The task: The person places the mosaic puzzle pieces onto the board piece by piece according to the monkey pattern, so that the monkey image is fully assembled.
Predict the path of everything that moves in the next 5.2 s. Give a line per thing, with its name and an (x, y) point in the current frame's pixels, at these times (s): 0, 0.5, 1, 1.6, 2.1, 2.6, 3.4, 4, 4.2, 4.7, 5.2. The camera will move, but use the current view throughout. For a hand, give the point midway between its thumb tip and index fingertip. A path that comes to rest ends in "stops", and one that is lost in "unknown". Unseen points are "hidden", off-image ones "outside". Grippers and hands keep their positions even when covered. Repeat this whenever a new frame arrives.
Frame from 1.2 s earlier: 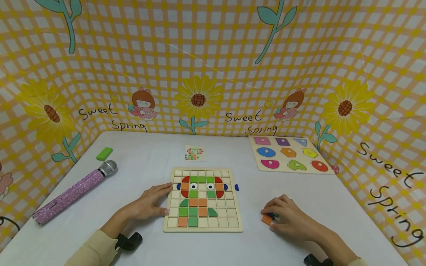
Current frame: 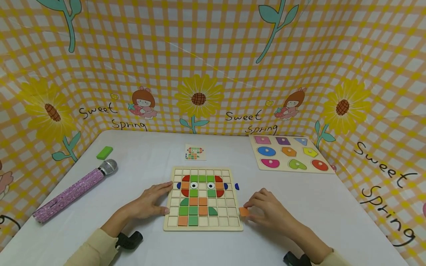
orange square tile: (244, 212) (217, 215) (204, 220) stops
green quarter-circle tile: (275, 211) (275, 211) (275, 211) (275, 211) (275, 211) (275, 211) (275, 210) (275, 210) (270, 208) (233, 207) (198, 215)
right hand: (255, 212) (229, 215) (217, 219) (216, 219) (222, 215) (259, 209) (286, 212) (286, 212) (282, 210) (246, 207) (212, 215)

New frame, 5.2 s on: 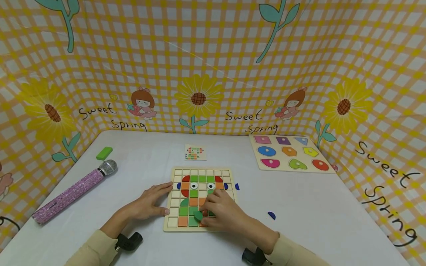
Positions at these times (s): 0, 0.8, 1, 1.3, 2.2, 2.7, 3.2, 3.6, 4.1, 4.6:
green quarter-circle tile: (198, 216) (172, 221) stops
blue semicircle tile: (272, 215) (272, 215) (272, 215) (272, 215) (272, 215) (272, 215) (272, 215) (272, 215) (258, 211) (222, 206)
right hand: (212, 215) (187, 221) (188, 221) (188, 220) (239, 208) (274, 213) (281, 214) (281, 215) (267, 211) (231, 206)

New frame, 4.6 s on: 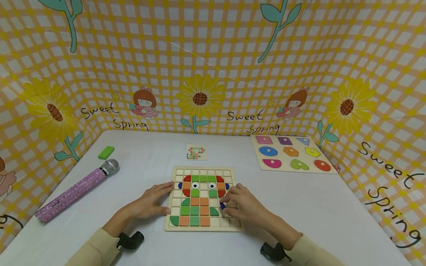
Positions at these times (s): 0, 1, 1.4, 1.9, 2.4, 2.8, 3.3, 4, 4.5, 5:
blue semicircle tile: (223, 206) (177, 209) (175, 210) stops
blue semicircle tile: (238, 187) (238, 187) (238, 187) (238, 187) (238, 187) (238, 187) (238, 187) (238, 186) (252, 189) (257, 191)
right hand: (232, 206) (187, 209) (186, 209) (189, 212) (187, 213) (206, 203) (241, 188) (249, 186) (262, 189) (273, 185)

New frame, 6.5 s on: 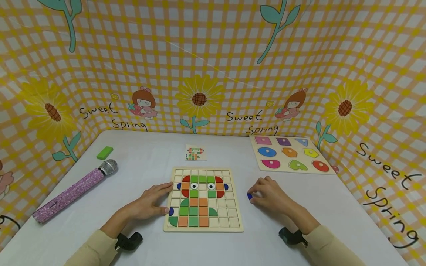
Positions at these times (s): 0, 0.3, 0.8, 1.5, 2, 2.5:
blue semicircle tile: (250, 196) (239, 196) (202, 199) (176, 200) (174, 201) hidden
right hand: (259, 197) (248, 196) (212, 200) (188, 201) (188, 201) unknown

